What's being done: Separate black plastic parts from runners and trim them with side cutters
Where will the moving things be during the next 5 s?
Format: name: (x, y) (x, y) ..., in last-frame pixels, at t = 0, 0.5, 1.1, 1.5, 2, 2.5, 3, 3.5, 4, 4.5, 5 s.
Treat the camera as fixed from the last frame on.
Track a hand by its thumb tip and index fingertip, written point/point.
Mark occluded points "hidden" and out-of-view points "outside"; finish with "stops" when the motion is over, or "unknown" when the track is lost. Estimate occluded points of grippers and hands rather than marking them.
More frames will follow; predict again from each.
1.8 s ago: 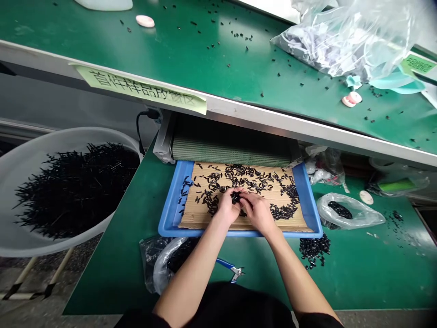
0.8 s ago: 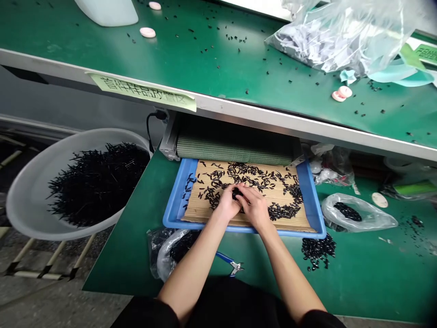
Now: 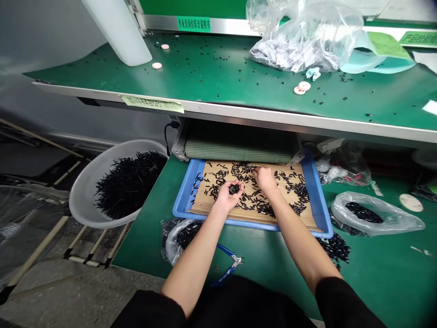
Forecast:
handful of small black plastic parts: (234, 189) (240, 184) (239, 185) (241, 184) (241, 184) (241, 184) (249, 184) (257, 183) stops
left hand: (230, 178)/(235, 178) (236, 173)/(241, 174) (237, 174)/(241, 174) (239, 173)/(243, 174) (239, 173)/(243, 174) (239, 173)/(243, 174) (249, 173)/(252, 175) (255, 172)/(259, 173) stops
right hand: (256, 173)/(255, 176) (252, 174)/(249, 175) (262, 176)/(258, 177) (268, 177)/(267, 176) (253, 169)/(251, 171) (271, 175)/(271, 178) (276, 175)/(274, 176) (270, 174)/(268, 177) (272, 170)/(271, 173) (291, 177)/(288, 180) (299, 187)/(295, 187)

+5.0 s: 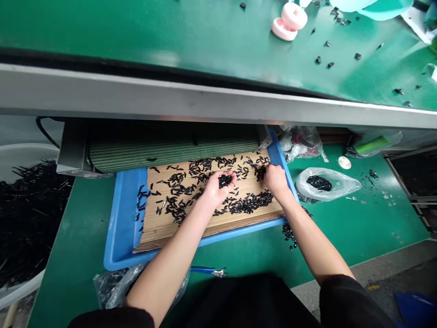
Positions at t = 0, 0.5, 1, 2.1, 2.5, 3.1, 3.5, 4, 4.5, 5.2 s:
right hand: (268, 174)/(265, 174) (263, 171)/(259, 169) (255, 168)/(254, 164) (245, 172)/(239, 172) (251, 170)/(249, 168) (249, 168)/(247, 169) (244, 165)/(243, 166) (227, 181)/(219, 176) (240, 174)/(240, 177) (234, 183)/(230, 183)

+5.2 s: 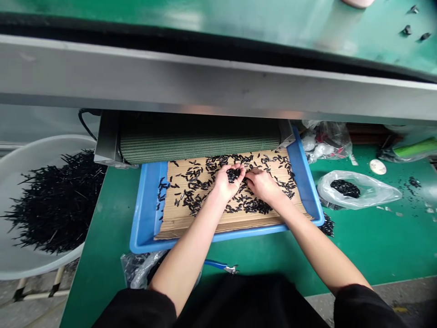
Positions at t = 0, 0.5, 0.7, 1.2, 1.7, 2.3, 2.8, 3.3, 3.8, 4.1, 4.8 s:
handful of small black plastic parts: (233, 174) (231, 173) (230, 174) (233, 174) (235, 175) (239, 176) (240, 177) (239, 176) (237, 176) (238, 176) (241, 179)
left hand: (231, 163)/(234, 163) (228, 161)/(231, 161) (227, 162)/(231, 162) (232, 162)/(237, 162) (234, 167)/(236, 164) (239, 168)/(241, 165) (240, 169)/(241, 166) (239, 168)/(241, 165) (239, 167)/(242, 165) stops
right hand: (250, 180)/(245, 180) (249, 182)/(243, 180) (258, 177)/(254, 178) (251, 178)/(243, 178) (271, 177)/(271, 180) (269, 173)/(265, 173) (262, 169)/(256, 168) (271, 186)/(269, 190) (284, 182)/(281, 185) (287, 187)/(286, 189) (290, 189)/(293, 180)

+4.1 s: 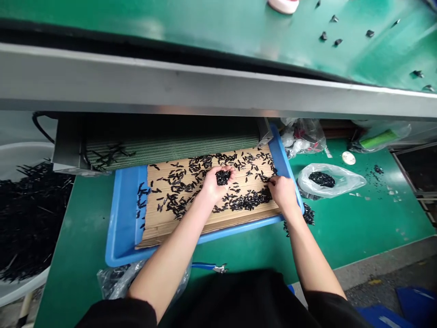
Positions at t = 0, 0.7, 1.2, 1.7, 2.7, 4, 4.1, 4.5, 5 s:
handful of small black plastic parts: (223, 177) (225, 179) (226, 181) (226, 179) (227, 180) (233, 185) stops
left hand: (223, 168)/(226, 165) (223, 166)/(228, 166) (226, 166)/(231, 167) (225, 166)/(231, 166) (226, 167)/(231, 167) (237, 173)/(240, 175) (236, 171)/(239, 174) (237, 171)/(241, 176) (234, 169)/(240, 172)
right hand: (271, 184)/(270, 185) (272, 185)/(275, 176) (259, 181)/(253, 176) (268, 183)/(268, 183) (262, 179)/(261, 179) (266, 183)/(264, 184) (267, 186)/(266, 187) (254, 187)/(249, 188) (258, 192)/(254, 193)

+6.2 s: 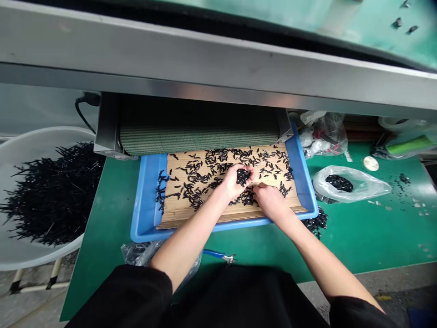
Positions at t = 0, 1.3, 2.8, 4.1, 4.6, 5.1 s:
handful of small black plastic parts: (242, 177) (208, 220) (210, 193) (198, 201) (143, 292) (169, 276)
left hand: (242, 161)/(248, 163) (208, 206)/(207, 204) (199, 180)/(206, 177) (189, 188)/(195, 186) (142, 267)/(138, 271) (168, 256)/(166, 259)
right hand: (258, 194)/(255, 196) (254, 197)/(248, 194) (221, 177)/(218, 179) (201, 184)/(200, 188) (119, 201)/(125, 196) (203, 200)/(199, 192)

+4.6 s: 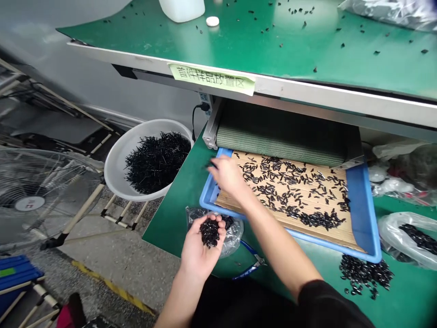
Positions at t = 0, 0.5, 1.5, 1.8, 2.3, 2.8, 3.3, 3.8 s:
handful of small black plastic parts: (210, 232) (224, 233) (227, 227) (243, 219) (268, 192) (260, 191) stops
left hand: (211, 217)/(210, 217) (225, 220)/(225, 220) (227, 216)/(229, 217) (243, 206)/(245, 207) (265, 183)/(267, 182) (259, 182)/(260, 181) (259, 182)/(261, 182) (257, 179)/(261, 180)
right hand: (206, 169)/(208, 168) (252, 193)/(250, 185) (287, 192)/(283, 186) (276, 191)/(275, 192) (285, 190)/(280, 190) (292, 196)/(286, 192) (288, 204)/(282, 206) (316, 198)/(308, 202)

